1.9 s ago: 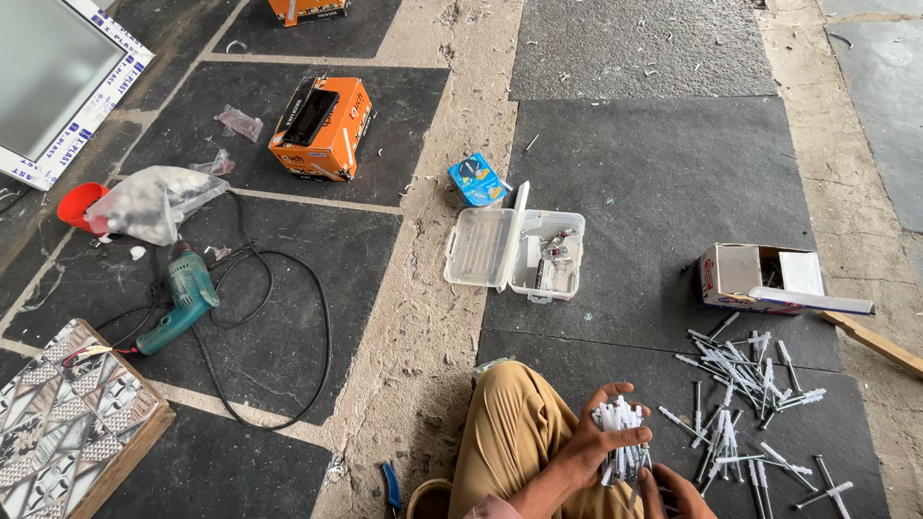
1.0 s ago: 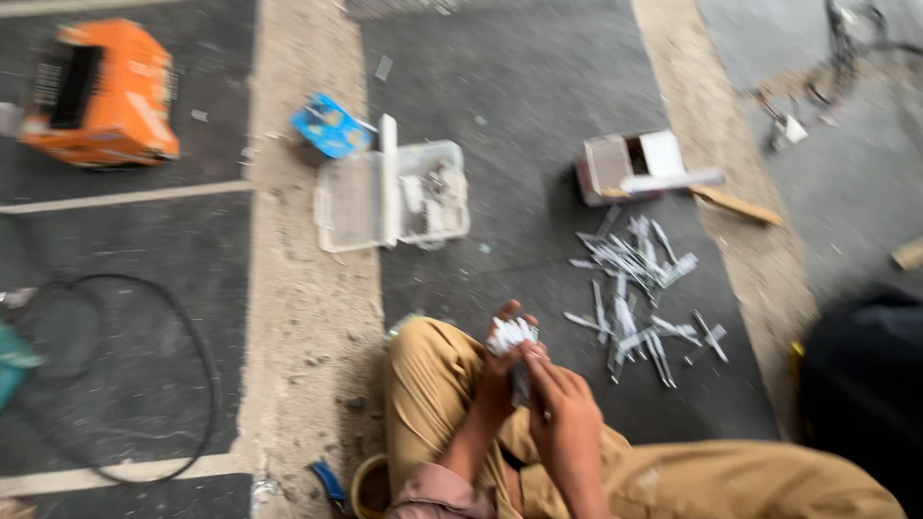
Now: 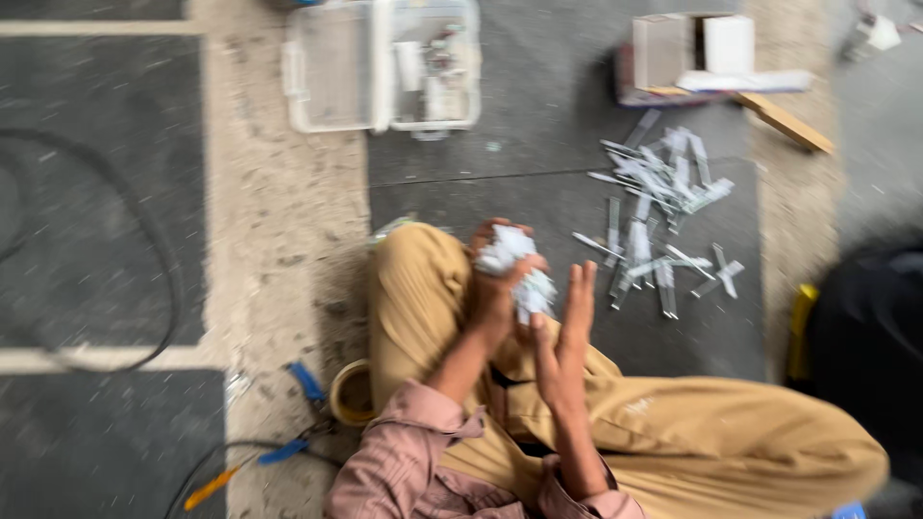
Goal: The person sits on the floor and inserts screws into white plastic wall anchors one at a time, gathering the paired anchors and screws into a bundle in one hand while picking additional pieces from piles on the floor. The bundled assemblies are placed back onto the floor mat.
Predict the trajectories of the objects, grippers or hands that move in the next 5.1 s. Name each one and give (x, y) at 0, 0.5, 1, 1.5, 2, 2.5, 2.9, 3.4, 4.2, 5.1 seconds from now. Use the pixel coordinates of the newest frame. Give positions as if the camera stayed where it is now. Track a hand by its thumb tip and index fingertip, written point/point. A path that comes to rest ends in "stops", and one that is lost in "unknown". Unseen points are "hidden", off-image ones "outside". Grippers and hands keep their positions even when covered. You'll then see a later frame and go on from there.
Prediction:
bundle of screws with white anchors: (513, 265) (558, 255) (556, 258) (578, 260) (552, 253) (516, 281) (520, 247) (513, 240) stops
left hand: (535, 264)/(507, 224) (572, 264)/(561, 214) (573, 261)/(554, 225) (593, 297)/(576, 226) (562, 263)/(550, 220) (539, 296)/(530, 253) (562, 252)/(541, 205) (528, 210)/(478, 190) (477, 198)/(465, 191) (562, 245)/(557, 235)
right hand: (536, 315)/(574, 271) (538, 296)/(590, 254) (570, 277)/(574, 247) (609, 274)/(612, 240) (575, 277)/(584, 241) (541, 306)/(565, 268) (549, 267)/(561, 230) (539, 250)/(548, 221) (552, 248)/(564, 224) (618, 277)/(666, 287)

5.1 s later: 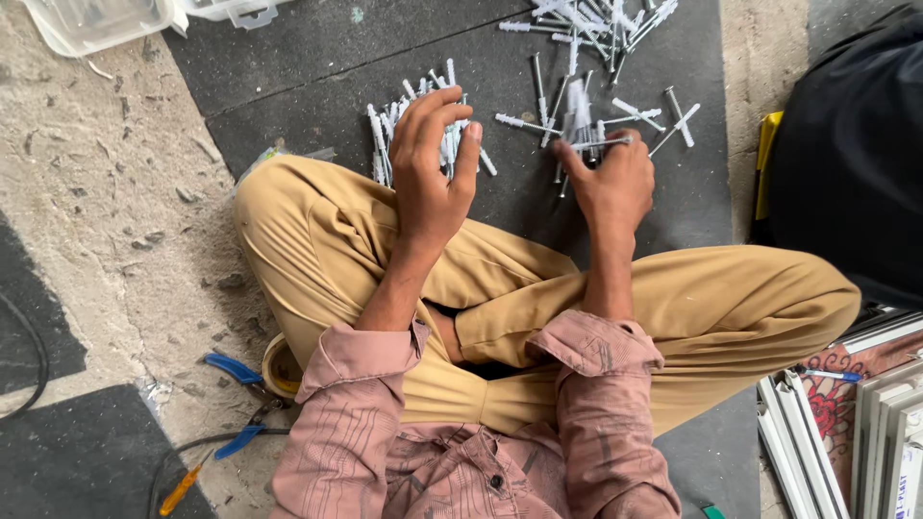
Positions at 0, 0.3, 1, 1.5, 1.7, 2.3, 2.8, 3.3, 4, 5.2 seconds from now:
bundle of screws with white anchors: (580, 121) (572, 111) (561, 152) (479, 207) (472, 212) (450, 206) (452, 217) (444, 222) (455, 226) (456, 226)
left hand: (474, 124)/(466, 112) (478, 136)/(475, 128) (523, 200)/(516, 148) (505, 201)/(505, 184) (488, 191)/(490, 178) (432, 158)/(441, 151) (405, 151)/(428, 180) (398, 151)/(419, 153) (417, 156)/(430, 156) (436, 164)/(463, 141)
right hand: (558, 144)/(613, 143) (558, 139)/(587, 139) (543, 181)/(554, 184) (485, 248)/(500, 223) (480, 248)/(503, 210) (473, 251)/(479, 226) (476, 244)/(472, 229) (477, 266)/(473, 253) (485, 267)/(476, 258) (482, 254)/(465, 263)

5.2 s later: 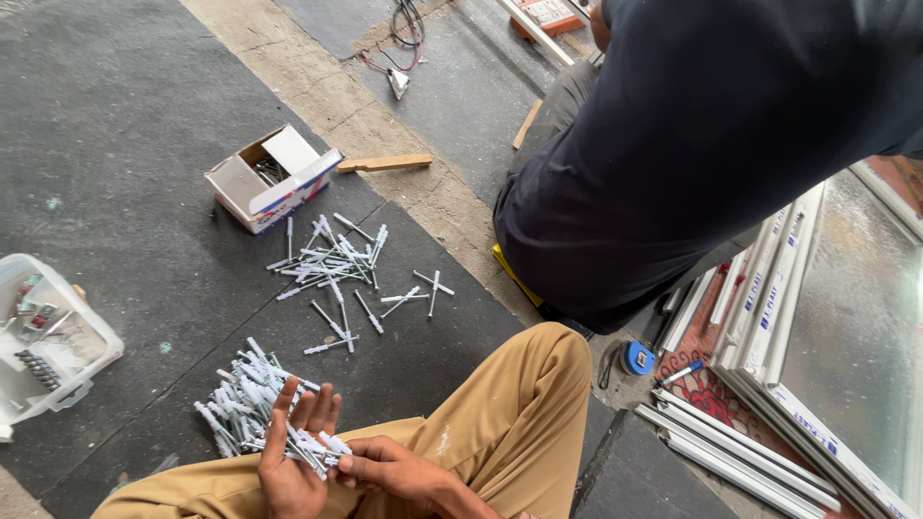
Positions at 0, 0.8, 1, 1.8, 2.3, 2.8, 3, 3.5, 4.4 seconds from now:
bundle of screws with white anchors: (313, 450) (337, 419) (322, 422) (310, 443) (331, 434) (324, 437) (327, 433) (344, 440) (359, 460)
left hand: (270, 411)/(290, 380) (305, 408)/(325, 380) (318, 403)/(318, 386) (263, 424)/(294, 413) (310, 392)/(319, 384) (309, 395)/(315, 392) (306, 398)/(315, 390) (339, 398)/(340, 389) (383, 436)/(384, 420)
right hand: (342, 460)/(337, 477) (352, 432)/(358, 409) (344, 447)/(345, 411) (383, 400)/(369, 392) (322, 334)/(346, 310) (344, 339)/(364, 335) (372, 349)/(390, 349) (368, 434)/(375, 414) (399, 310)/(401, 302)

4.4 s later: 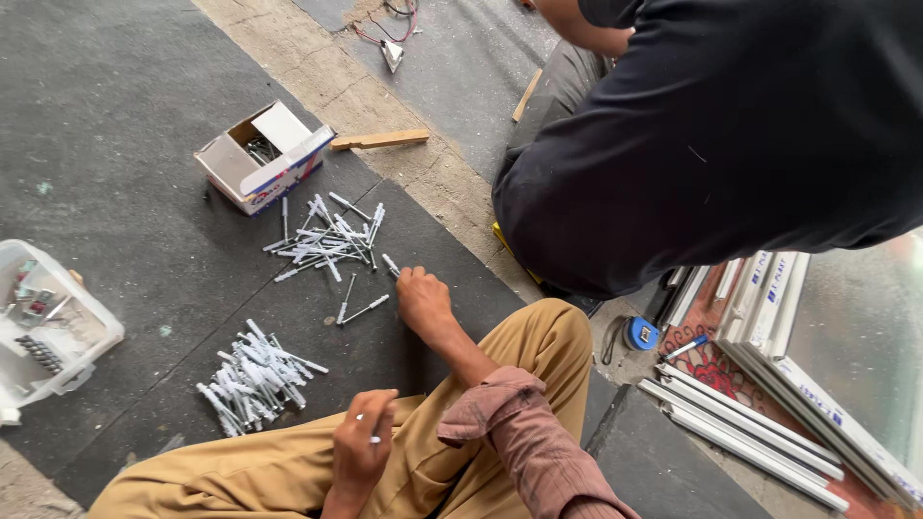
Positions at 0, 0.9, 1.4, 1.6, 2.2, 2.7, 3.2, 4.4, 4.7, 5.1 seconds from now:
bundle of screws with white anchors: (368, 430) (354, 409) (341, 399) (336, 413) (348, 405) (353, 407) (349, 401) (365, 402) (368, 400) (354, 403)
screw with white anchor: hidden hidden (353, 402) (353, 402) (353, 402) (353, 402) (381, 395) hidden hidden hidden
left hand: (391, 406)/(391, 391) (343, 377)/(349, 364) (332, 371)/(326, 352) (322, 367)/(329, 359) (350, 365)/(351, 358) (318, 367)/(342, 356) (294, 376)/(330, 354) (339, 362)/(362, 352) (336, 362)/(361, 351) (347, 377)/(356, 351)
right hand: (403, 283)/(405, 275) (364, 398)/(364, 379) (379, 313)/(377, 305) (360, 304)/(356, 295) (350, 295)/(337, 290) (437, 326)/(443, 313) (449, 327)/(465, 316) (339, 259)/(340, 233) (393, 261)/(399, 256) (384, 384)/(378, 373)

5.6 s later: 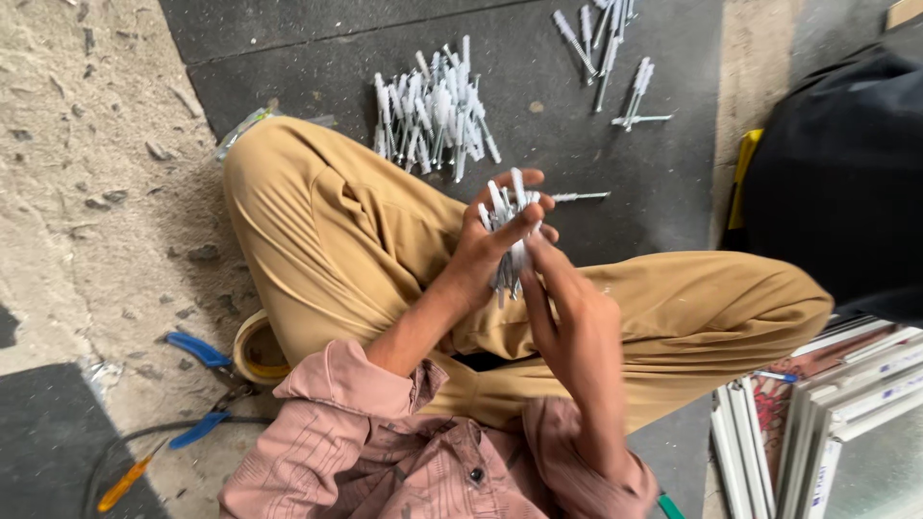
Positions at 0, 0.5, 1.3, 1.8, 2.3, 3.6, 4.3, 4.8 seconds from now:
bundle of screws with white anchors: (509, 231) (490, 413) (488, 435) (479, 402) (478, 348) (489, 352) (326, 345) (343, 342)
screw with white anchor: (581, 196) (581, 196) (581, 196) (581, 196) (581, 196) (581, 196) (568, 198) (654, 125)
left hand: (534, 210)/(534, 176) (492, 459)/(483, 348) (526, 489)/(519, 370) (514, 417)/(501, 357) (507, 339)/(483, 298) (509, 374)/(507, 303) (330, 348)/(331, 272) (351, 345)/(361, 268)
right hand: (527, 273)/(532, 236) (517, 445)/(496, 360) (534, 482)/(507, 404) (519, 489)/(507, 407) (506, 441)/(503, 431) (483, 383)/(493, 305) (578, 217)/(583, 183) (643, 108)/(655, 115)

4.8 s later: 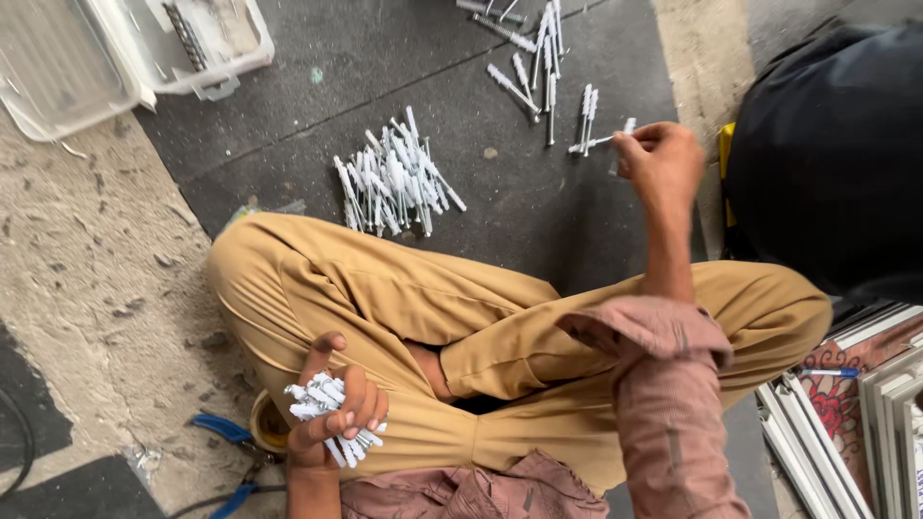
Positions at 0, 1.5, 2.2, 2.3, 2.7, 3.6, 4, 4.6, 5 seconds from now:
bundle of screws with white anchors: (332, 415) (456, 325) (447, 328) (447, 327) (447, 328) (448, 335) (467, 355) (490, 511) (494, 498)
small bunch of screws with white anchors: (528, 84) (528, 66) (533, 175) (536, 176) (523, 267) (537, 392) hidden hidden hidden
left hand: (338, 418)/(345, 338) (484, 323)/(467, 285) (470, 315)/(454, 285) (468, 314)/(454, 286) (454, 319)/(451, 280) (470, 347)/(454, 284) (475, 387)/(493, 296) outside/(512, 421) (523, 505)/(538, 443)
right hand: (609, 128)/(624, 132) (513, 94)/(554, 95) (524, 185)/(536, 193) (523, 187)/(537, 195) (523, 304)/(536, 303) (511, 390)/(518, 359) (492, 388)/(501, 332) outside/(481, 468) outside

